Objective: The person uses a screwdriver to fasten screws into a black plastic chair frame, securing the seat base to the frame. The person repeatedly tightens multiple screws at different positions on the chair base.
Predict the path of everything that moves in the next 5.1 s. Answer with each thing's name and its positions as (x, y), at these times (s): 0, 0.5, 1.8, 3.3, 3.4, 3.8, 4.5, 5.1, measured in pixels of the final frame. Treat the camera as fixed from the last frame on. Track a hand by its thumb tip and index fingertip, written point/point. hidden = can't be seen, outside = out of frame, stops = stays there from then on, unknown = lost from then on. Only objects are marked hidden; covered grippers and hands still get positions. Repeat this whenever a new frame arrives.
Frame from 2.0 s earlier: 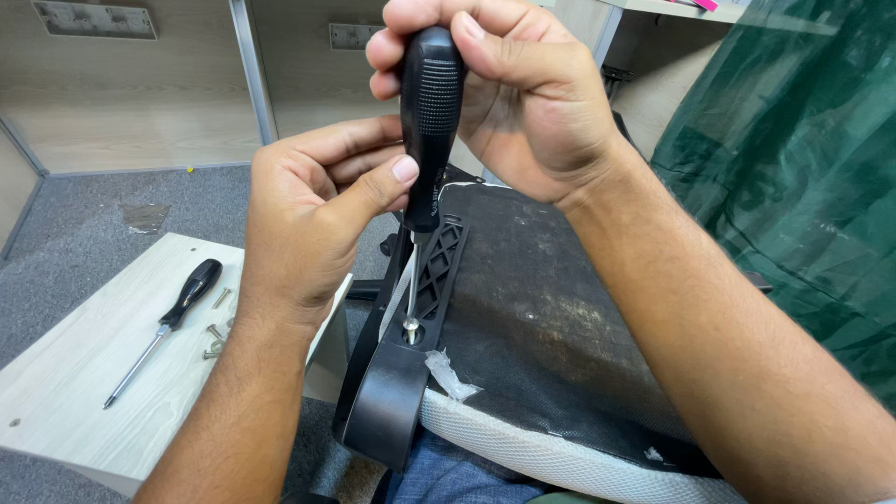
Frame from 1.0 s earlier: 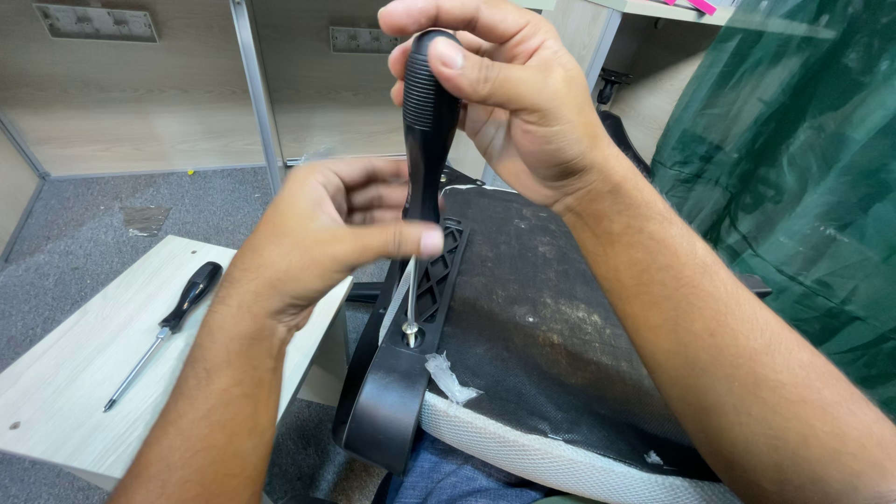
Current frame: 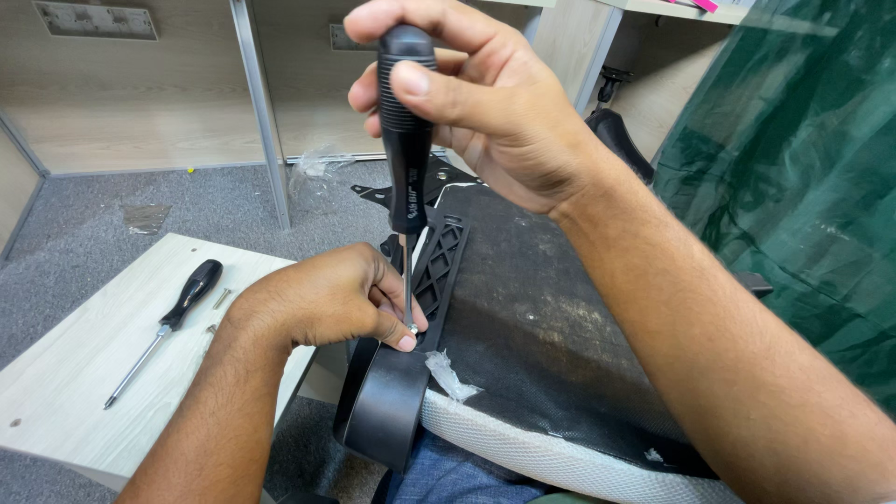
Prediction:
black-handled flathead screwdriver: (407, 175) (415, 173) (407, 172) (430, 178) stops
left hand: (417, 351)/(415, 332) (424, 343)/(416, 329) (415, 344)/(418, 331) (436, 344)/(369, 338) (416, 356)/(399, 329) (406, 344)/(419, 325) (416, 333)/(371, 336) (294, 303)/(264, 309)
right hand: (405, 81)/(374, 41) (397, 82)/(373, 28) (408, 73)/(376, 21) (426, 82)/(408, 51) (424, 87)/(410, 51) (421, 94)/(411, 45) (415, 96)/(404, 47) (413, 94)/(404, 46)

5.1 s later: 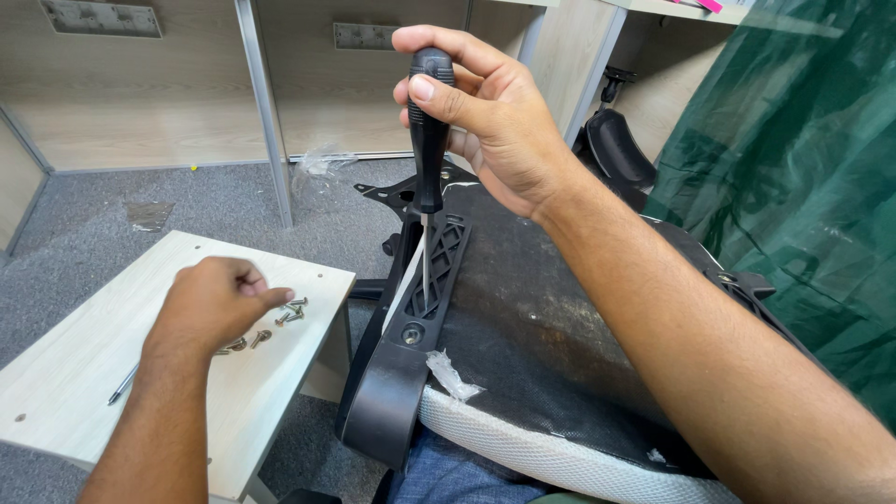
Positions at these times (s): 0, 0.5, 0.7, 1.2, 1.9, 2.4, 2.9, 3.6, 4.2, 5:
black-handled flathead screwdriver: (428, 174) (427, 173) (428, 174) (477, 158) (585, 255) (594, 271) (585, 270) (567, 267) (553, 266) (568, 259)
black plastic armrest: (398, 350) (398, 350) (398, 350) (398, 350) (382, 311) (382, 321) (373, 287) (391, 227) (419, 220) (405, 194)
chair seat cushion with black underside: (563, 335) (563, 335) (563, 335) (563, 335) (563, 335) (563, 335) (563, 335) (563, 335) (563, 335) (587, 304)
left hand: (294, 302)/(265, 309) (262, 336)/(250, 335) (262, 334)/(250, 333) (421, 273)/(407, 249) (411, 297)/(412, 257) (401, 308)/(394, 279) (380, 263)/(360, 254) (387, 192)/(379, 187) (433, 205)/(412, 195) (482, 264)/(465, 254)
right hand: (414, 91)/(404, 44) (415, 92)/(403, 42) (416, 91)/(403, 42) (499, 68)/(487, 41) (608, 196)/(592, 202) (607, 210)/(593, 217) (596, 211)/(582, 219) (578, 209)/(564, 214) (567, 207)/(553, 210) (577, 201)/(563, 211)

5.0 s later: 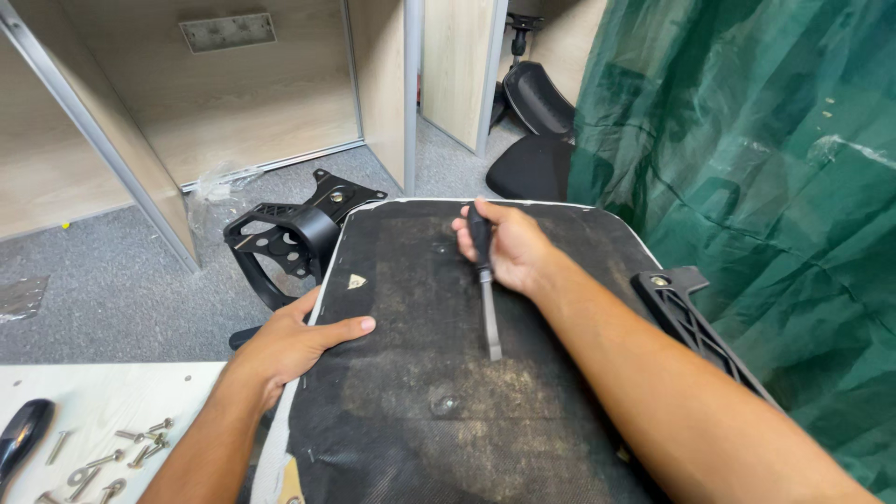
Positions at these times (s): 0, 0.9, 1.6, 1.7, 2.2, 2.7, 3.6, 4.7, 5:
black-handled flathead screwdriver: (484, 270) (694, 275) (694, 300) (691, 302) (695, 310) (698, 248) (676, 199) stops
chair seat cushion with black underside: (497, 378) (481, 375) (461, 381) stops
silver screw: (659, 281) (659, 281) (659, 281) (659, 281) (659, 281) (659, 281) (659, 281) (620, 259) (620, 261)
left hand: (372, 321)/(357, 301) (329, 349)/(296, 322) (312, 356)/(241, 295) (367, 332)/(323, 259) (619, 297)/(613, 266) (620, 282)/(629, 271) (622, 271)/(629, 258) (621, 270)/(627, 263) (622, 273)/(627, 268)
right hand: (479, 200)/(467, 214) (702, 196)/(654, 199) (698, 220)/(662, 217) (693, 218)/(655, 219) (680, 228)/(639, 237) (706, 159)/(669, 167) (718, 110)/(721, 113) (728, 108)/(708, 134) (734, 111)/(715, 132)

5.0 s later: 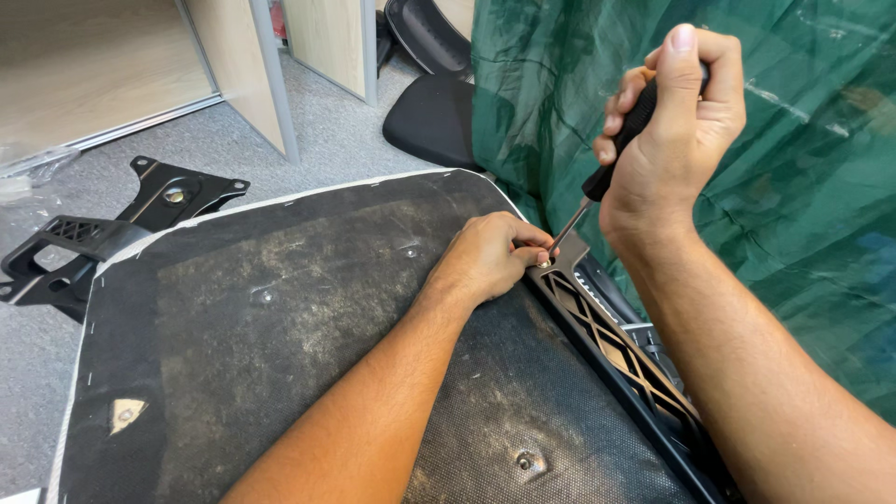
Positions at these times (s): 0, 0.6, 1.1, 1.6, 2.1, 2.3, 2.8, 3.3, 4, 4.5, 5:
black-handled flathead screwdriver: (606, 171) (603, 167) (615, 165) (613, 163) (618, 162) (621, 159) (612, 153) (609, 149) (614, 152) stops
left hand: (550, 257)/(555, 248) (546, 257)/(552, 246) (546, 253)/(552, 247) (544, 255)/(551, 246) (563, 250)/(568, 244) (563, 252)/(568, 245) (561, 254)/(565, 246) (537, 255)/(554, 236) (532, 268)/(553, 243) stops
right hand: (681, 44)/(655, 76) (660, 48)/(633, 83) (704, 29)/(652, 83) (704, 28)/(648, 67) (722, 30)/(678, 61) (723, 18)/(676, 51) (687, 27)/(658, 42) (712, 30)/(655, 38) (680, 37)/(658, 44) (733, 16)/(668, 33) (746, 16)/(679, 56)

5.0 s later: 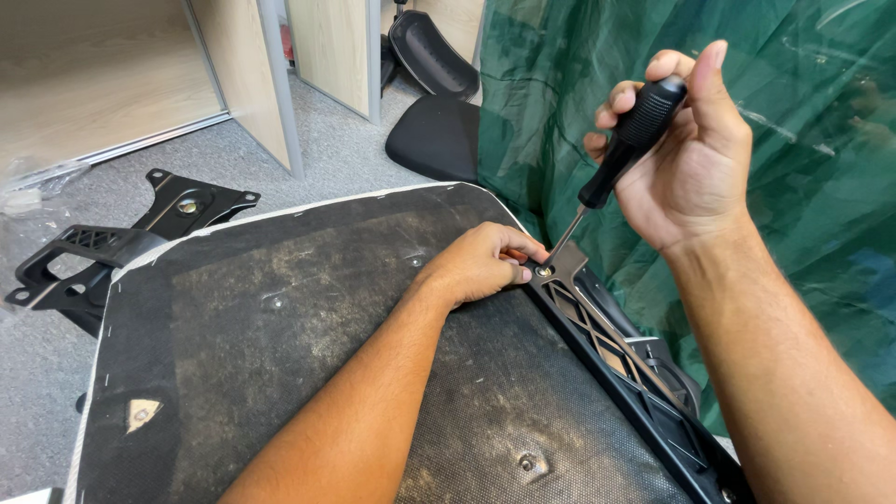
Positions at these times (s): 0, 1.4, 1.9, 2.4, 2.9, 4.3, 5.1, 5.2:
right hand: (719, 53)/(660, 87) (661, 66)/(653, 62) (675, 65)/(653, 68) (682, 56)/(654, 71) (688, 62)/(659, 69) (727, 60)/(671, 62) stops

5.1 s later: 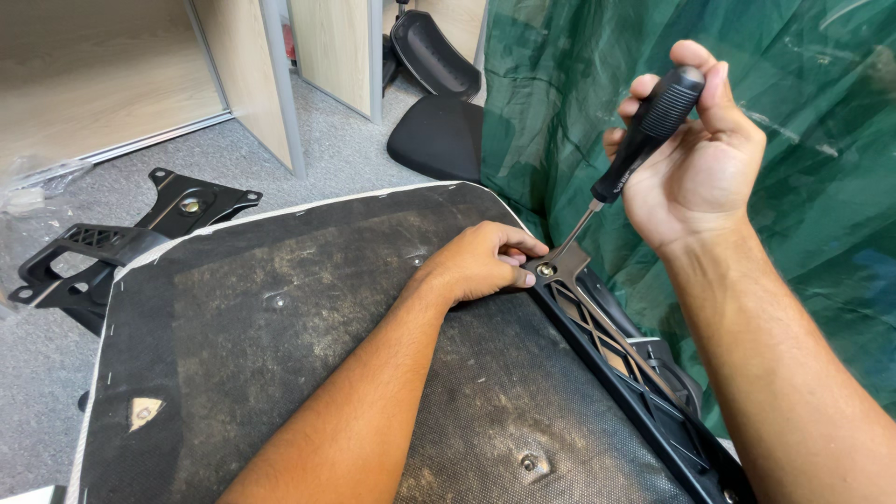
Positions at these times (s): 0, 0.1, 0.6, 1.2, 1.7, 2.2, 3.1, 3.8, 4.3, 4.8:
right hand: (730, 60)/(684, 54) (731, 58)/(679, 58) (727, 55)/(670, 61) (712, 55)/(669, 61) (767, 52)/(683, 83) (747, 57)/(666, 88) (707, 56)/(671, 62) (698, 55)/(667, 46) (725, 57)/(670, 54) (718, 54)/(665, 47)

